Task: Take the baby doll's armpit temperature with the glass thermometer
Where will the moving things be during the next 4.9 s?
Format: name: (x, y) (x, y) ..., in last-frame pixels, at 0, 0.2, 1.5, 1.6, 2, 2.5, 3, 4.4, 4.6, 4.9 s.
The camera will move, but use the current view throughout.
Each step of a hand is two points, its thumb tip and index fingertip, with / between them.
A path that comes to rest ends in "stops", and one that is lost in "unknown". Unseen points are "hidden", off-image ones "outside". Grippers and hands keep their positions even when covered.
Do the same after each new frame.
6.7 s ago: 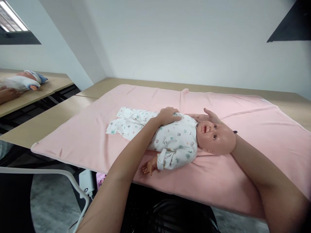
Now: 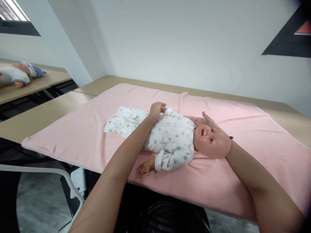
left hand: (163, 109)/(165, 106) (162, 104)/(164, 106) (162, 103)/(159, 109) (162, 103)/(159, 109) (163, 104)/(158, 109) (162, 104)/(159, 109) (163, 105)/(159, 109) (163, 105)/(163, 106) stops

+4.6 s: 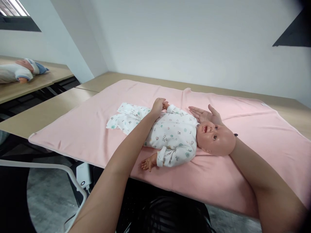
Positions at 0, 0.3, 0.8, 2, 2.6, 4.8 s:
left hand: (165, 102)/(165, 100) (166, 105)/(165, 100) (165, 105)/(168, 101) (167, 110)/(167, 106) (165, 108)/(167, 103) (162, 105)/(165, 107)
right hand: (207, 105)/(192, 108) (206, 108)/(191, 110) (205, 106)/(190, 108) (205, 106)/(190, 110) (204, 107)/(189, 111) (199, 130)/(186, 122)

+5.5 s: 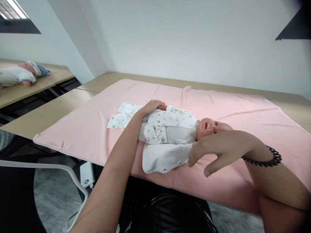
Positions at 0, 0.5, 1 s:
right hand: (209, 177)/(191, 169) (186, 139)/(184, 136) (187, 125)/(184, 107)

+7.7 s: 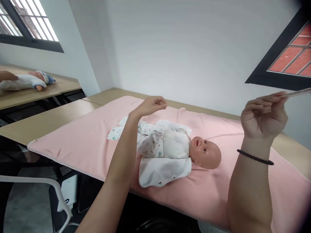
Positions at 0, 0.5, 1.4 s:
glass thermometer with blue end: (299, 93) (198, 128) hidden
left hand: (166, 109)/(165, 108) (165, 123)/(162, 117) (158, 116)/(159, 116)
right hand: (269, 96)/(259, 93) (205, 132)/(207, 133) unknown

